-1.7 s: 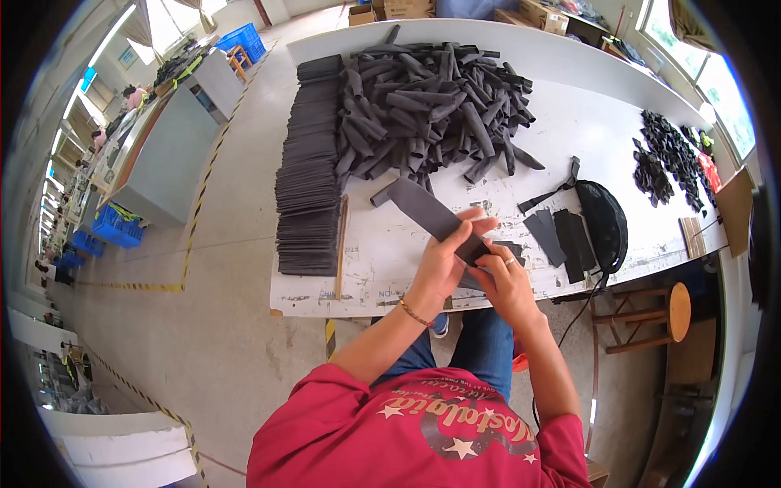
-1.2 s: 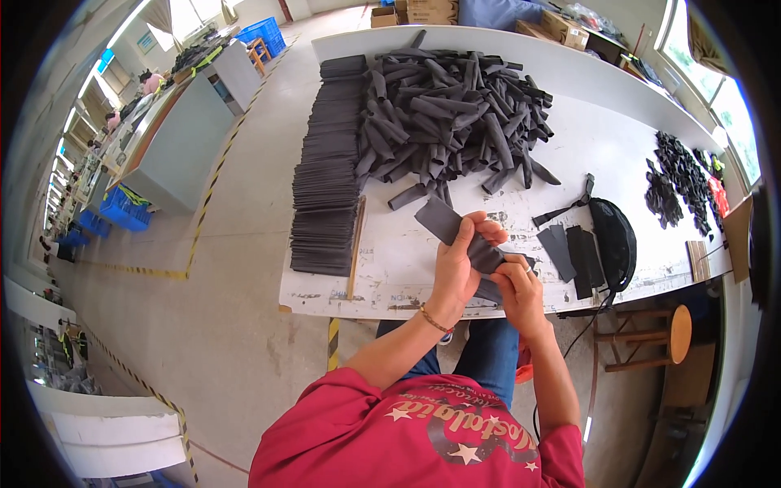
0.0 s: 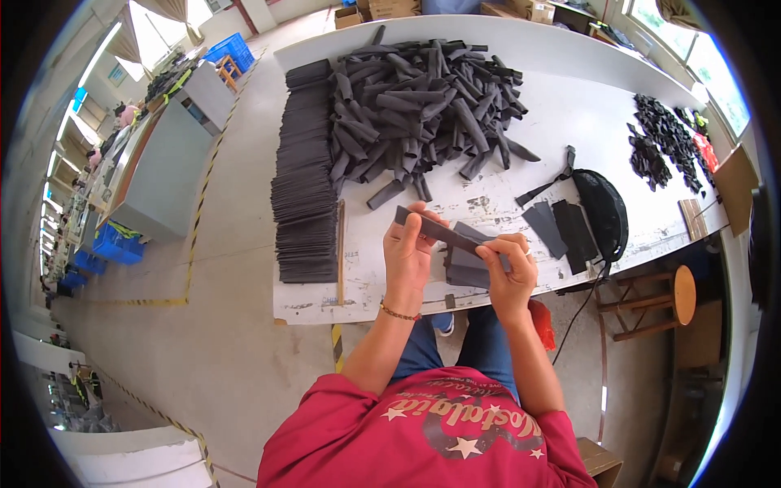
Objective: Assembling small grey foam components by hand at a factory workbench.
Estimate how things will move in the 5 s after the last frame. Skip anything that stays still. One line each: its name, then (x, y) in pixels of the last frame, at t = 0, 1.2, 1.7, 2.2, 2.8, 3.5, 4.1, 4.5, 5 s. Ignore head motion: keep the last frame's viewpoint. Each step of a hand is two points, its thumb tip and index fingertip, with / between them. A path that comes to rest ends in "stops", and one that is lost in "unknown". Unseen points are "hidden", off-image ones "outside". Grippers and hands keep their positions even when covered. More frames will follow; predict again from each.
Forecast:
grey fabric sleeve: (451, 238) (437, 246) (447, 251) (486, 263) (479, 263) stops
grey fabric sleeve: (386, 194) (386, 194) (386, 194) (386, 194) (397, 180) (424, 202) (437, 214) (439, 224) (438, 231)
dark flat insert strip: hidden hidden hidden hidden (543, 225) (533, 234) (479, 253) (494, 255) (504, 274)
left hand: (412, 217)/(422, 203) (405, 223)/(417, 219) (410, 217)/(421, 213) (462, 237)/(456, 234) (387, 196)/(381, 197) (426, 213)/(429, 208) (442, 216)/(444, 215) (456, 229)/(452, 221) (458, 226)/(472, 219)
right hand: (480, 248)/(488, 246) (466, 253)/(465, 239) (481, 254)/(482, 251) (520, 256)/(524, 251) (543, 245)/(546, 240) (525, 250)/(540, 238) (482, 268)/(483, 248) (483, 261)/(481, 241) (464, 260)/(475, 234)

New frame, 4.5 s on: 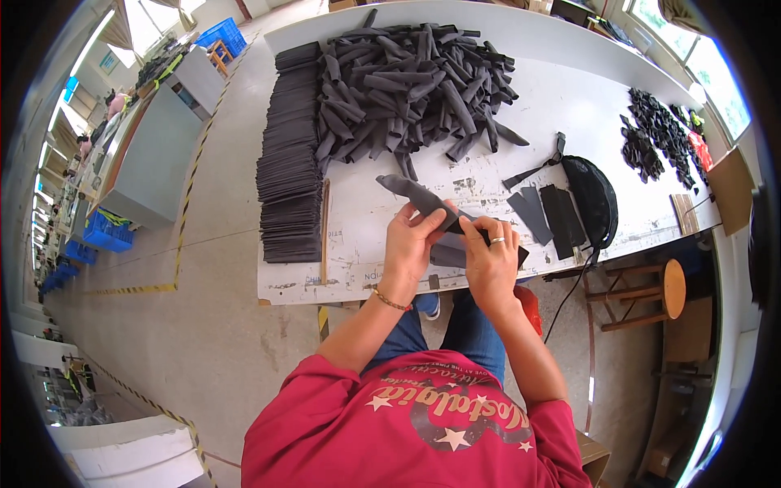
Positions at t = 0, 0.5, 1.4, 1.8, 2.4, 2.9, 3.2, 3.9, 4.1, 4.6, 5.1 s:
grey fabric sleeve: (420, 199) (418, 207) (409, 217) (406, 217) (399, 224) (415, 236) (415, 247) (400, 240) (411, 247) (369, 229) (363, 228)
dark flat insert strip: (478, 234) (488, 254) hidden hidden hidden hidden hidden hidden hidden hidden hidden
left hand: (439, 208)/(437, 200) (442, 205)/(457, 198) (440, 213)/(461, 219) (442, 218)/(464, 222) (418, 208)/(440, 204) (437, 229)/(453, 229) (442, 250)/(452, 247) (405, 247)/(416, 239) (413, 251)/(430, 235) (396, 207)/(416, 208) (391, 210)/(413, 210)
right hand: (467, 241)/(465, 220) (448, 239)/(458, 213) (451, 257)/(456, 244) (456, 259)/(458, 250) (456, 262)/(459, 255) (471, 252)/(476, 235) (461, 256)/(447, 244) (521, 222)/(526, 218) (460, 239)/(464, 228) (417, 280)/(430, 260) (432, 267)/(432, 262)

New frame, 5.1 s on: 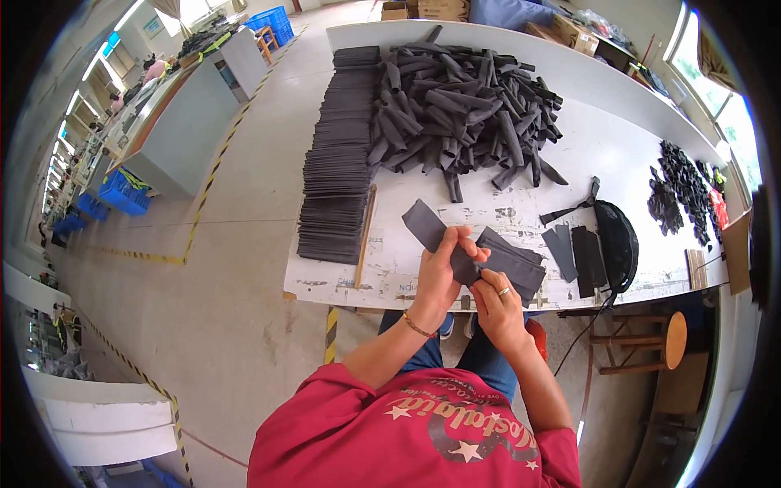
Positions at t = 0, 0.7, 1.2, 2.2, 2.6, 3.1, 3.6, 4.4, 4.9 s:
grey fabric sleeve: (442, 242) (439, 243) (440, 244) (463, 275) (502, 273) hidden hidden hidden hidden
small stack of flat grey sleeves: (511, 266) (511, 266) (511, 266) (511, 266) (511, 266) (489, 258) (482, 256) (485, 257) (505, 244)
left hand: (448, 228)/(467, 231) (450, 234)/(469, 237) (450, 235)/(469, 235) (434, 232)/(452, 232) (490, 280)/(493, 276) (498, 310)/(508, 291) (487, 285)/(474, 264) (488, 288)/(479, 275) (483, 293)/(474, 281)
right hand: (475, 288)/(477, 284) (473, 284)/(475, 279) (475, 282)/(476, 277) (499, 285)/(500, 290) (533, 273)/(538, 268) (503, 277)/(513, 244) (515, 288)/(516, 264) (523, 283)/(521, 259) (549, 248)/(548, 240)

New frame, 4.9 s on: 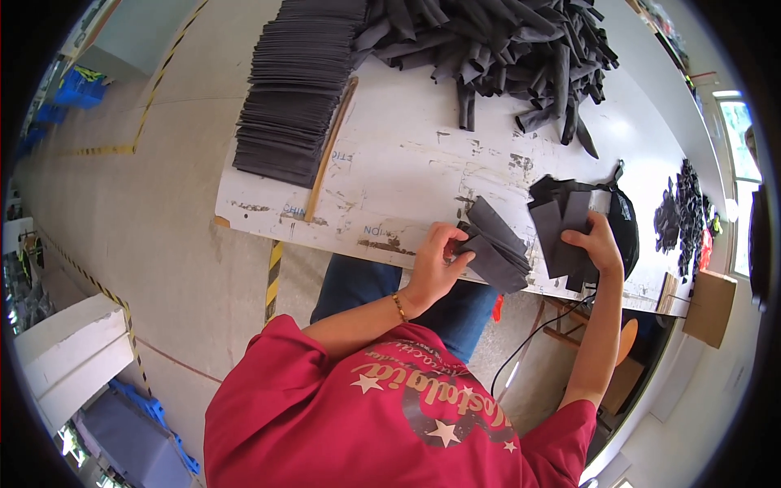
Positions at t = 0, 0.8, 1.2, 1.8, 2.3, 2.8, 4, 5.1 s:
small stack of flat grey sleeves: (532, 237) (494, 256) (502, 259) (502, 257) (513, 270) (508, 267) (508, 226) (499, 233)
left hand: (469, 255)/(462, 239) (462, 244)/(465, 221) (474, 279)/(502, 233) (465, 274)/(490, 239) (464, 270)/(497, 234) (470, 284)/(498, 225) (455, 236)/(508, 189) (459, 250)/(493, 179)
right hand: (561, 232)/(561, 217) (505, 285)/(504, 252) (489, 285)/(492, 254) (500, 229)/(505, 219) (496, 295)/(504, 290) (491, 281)/(499, 279) (517, 266)/(525, 259) (499, 185)/(541, 154)

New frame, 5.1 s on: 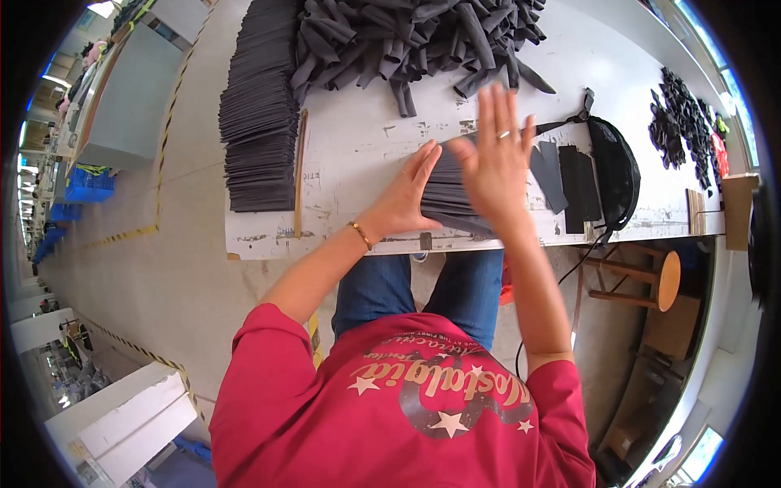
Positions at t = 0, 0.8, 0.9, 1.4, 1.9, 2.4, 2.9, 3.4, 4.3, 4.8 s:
small stack of flat grey sleeves: (454, 193) (466, 176) (466, 176) (464, 180) (466, 172) (467, 168) (465, 166) (467, 168) (468, 154) (466, 174)
left hand: (440, 227)/(442, 150) (447, 215)/(449, 147) (447, 210)/(454, 147) (446, 211)/(476, 153) (447, 180)/(481, 150) (450, 182)/(477, 145) (450, 180)/(475, 139) (448, 178)/(475, 136) (448, 195)/(468, 136) (437, 200)/(467, 146)
right hand: (442, 151)/(472, 109) (474, 238)/(515, 197) (474, 237)/(514, 196) (473, 236)/(507, 196) (475, 237)/(502, 201) (474, 230)/(475, 214) (474, 209)/(472, 193) (471, 231)/(475, 207) (472, 188)/(476, 172) (535, 152)/(512, 133)

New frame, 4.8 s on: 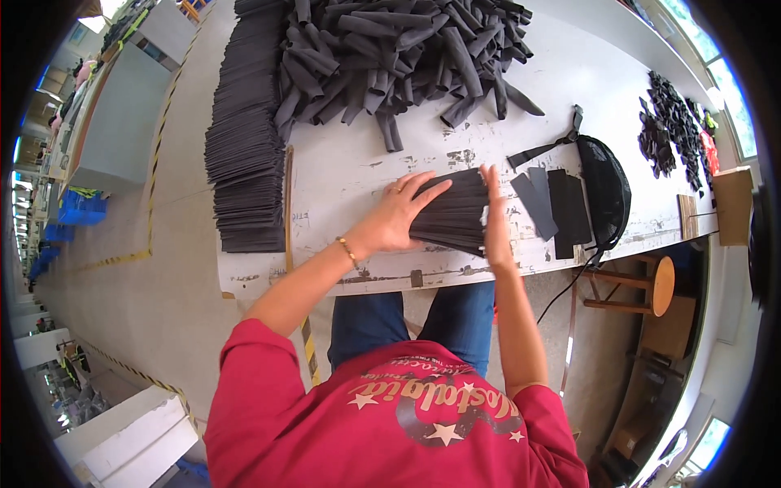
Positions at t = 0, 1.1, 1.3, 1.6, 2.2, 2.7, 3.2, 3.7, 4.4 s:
small stack of flat grey sleeves: (451, 211) (423, 202) (422, 206) (393, 120) (255, 32) (263, 15) (258, 16) (256, 10) (255, 6)
left hand: (424, 239)/(452, 184) (422, 222)/(421, 182) (419, 224)/(421, 181) (289, 127)/(280, 107) (192, 223)/(191, 220) (208, 241)/(207, 237) (183, 73)/(186, 70) (225, 10)/(239, 13) (218, 17)/(222, 21)
right hand: (521, 185)/(497, 163) (425, 232)/(434, 178) (432, 226)/(437, 188) (405, 151)/(414, 100) (254, 39)/(259, 28) (270, 24)/(273, 3) (266, 31)/outside (257, 35)/outside outside

